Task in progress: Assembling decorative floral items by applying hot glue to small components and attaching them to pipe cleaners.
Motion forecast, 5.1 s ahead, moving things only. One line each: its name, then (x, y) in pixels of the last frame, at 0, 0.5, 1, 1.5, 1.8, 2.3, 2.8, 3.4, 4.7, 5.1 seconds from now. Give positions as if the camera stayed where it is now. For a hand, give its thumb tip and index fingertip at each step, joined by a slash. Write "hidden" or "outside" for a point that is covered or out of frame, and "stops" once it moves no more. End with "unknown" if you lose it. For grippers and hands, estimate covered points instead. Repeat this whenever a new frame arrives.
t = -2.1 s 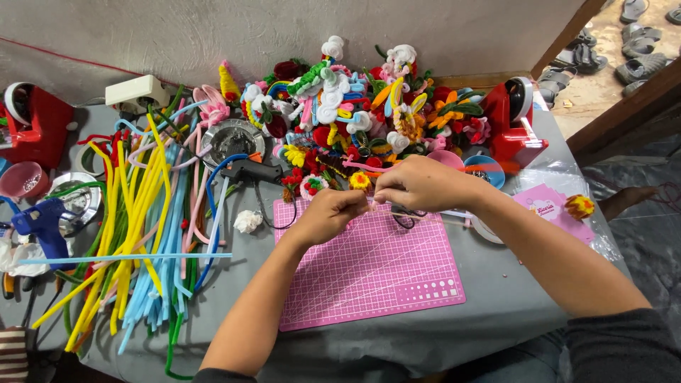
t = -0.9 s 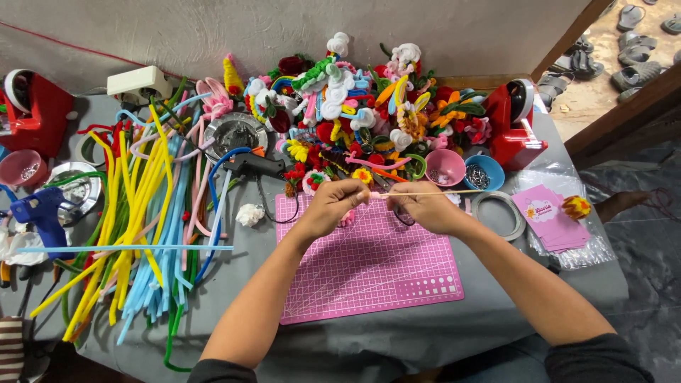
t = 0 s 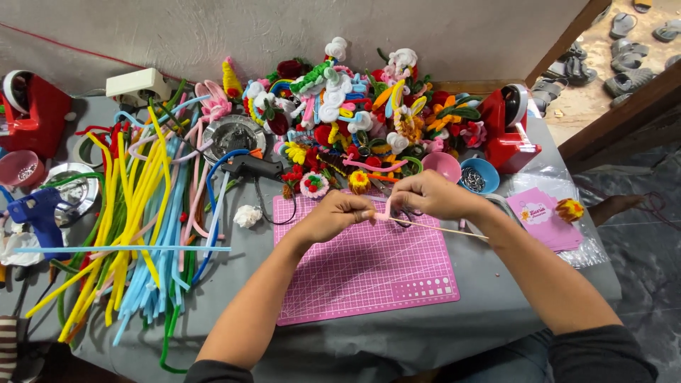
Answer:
thin wooden skewer: (430, 227) (422, 189) (413, 187) (437, 198) (435, 212) (426, 208) (415, 186) (411, 182) (408, 187) (381, 199)
light pink pipe cleaner: (386, 212) (381, 197) (382, 194) (397, 203) (394, 204) (390, 198) (387, 196) (381, 194) (383, 194) (376, 199)
left hand: (371, 213)/(378, 221) (363, 192)/(372, 203) (363, 194)/(368, 205) (378, 205)/(381, 218) (378, 201)/(379, 206) (376, 205)/(381, 209) (368, 193)/(377, 196) (358, 187)/(367, 197) (356, 190)/(362, 202) (355, 201)/(369, 201)
right hand: (390, 199)/(394, 212) (393, 206)/(397, 226) (395, 213)/(406, 220) (407, 187)/(404, 196) (406, 191)/(402, 198) (392, 184)/(387, 191) (404, 209)/(401, 219) (395, 215)/(393, 225) (395, 207)/(394, 227) (389, 199)/(398, 211)

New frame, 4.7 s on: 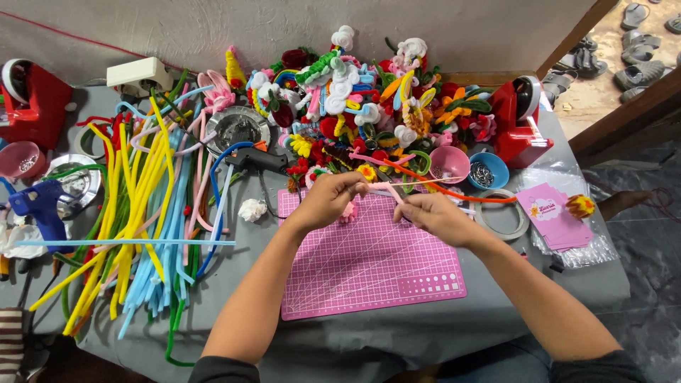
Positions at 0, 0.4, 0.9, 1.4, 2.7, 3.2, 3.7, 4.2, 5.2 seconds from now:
thin wooden skewer: (415, 183) (387, 195) (411, 210) (419, 200) (408, 159) (410, 207) (388, 175) (381, 201) (392, 178)
light pink pipe cleaner: (389, 189) (382, 195) (393, 206) (395, 200) (389, 169) (390, 202) (377, 180) (379, 201) (377, 181)
left hand: (362, 185)/(367, 197) (360, 196)/(374, 197) (363, 208)/(372, 214) (367, 202)/(376, 209) (372, 170)/(378, 169) (375, 201)/(380, 205) (355, 180)/(360, 183) (353, 198)/(361, 202) (359, 181)/(362, 186)
right hand: (401, 203)/(400, 224) (395, 195)/(404, 207) (412, 189)/(409, 204) (414, 188)/(411, 202) (396, 176)/(389, 186) (395, 185)/(393, 192) (390, 191)/(389, 194) (391, 202)/(395, 204) (395, 189)/(393, 188)

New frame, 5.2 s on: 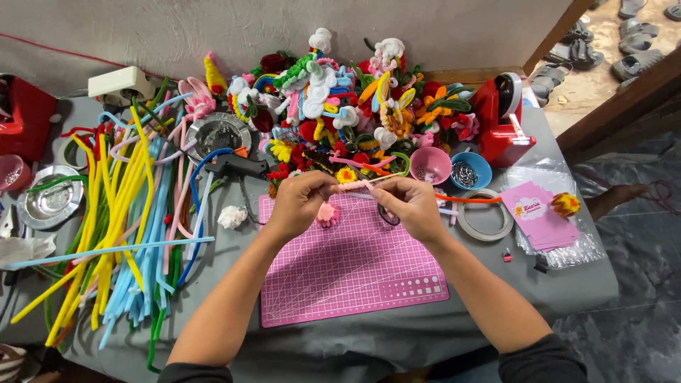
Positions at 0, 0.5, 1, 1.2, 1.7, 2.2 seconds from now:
thin wooden skewer: (370, 181) (360, 203) (376, 178) (377, 186) (367, 207) (366, 194)
light pink pipe cleaner: (355, 185) (358, 203) (362, 185) (363, 191) (356, 205) (356, 195)
left hand: (337, 186)/(340, 190) (331, 203)/(341, 207) (347, 194)/(349, 195) (344, 192)/(349, 201) (328, 197)/(334, 206) (336, 198)/(338, 208)
right hand: (373, 192)/(372, 191) (376, 205)/(380, 207) (378, 182)/(381, 182) (380, 187)/(380, 188) (372, 203)/(371, 202) (380, 185)/(370, 193)

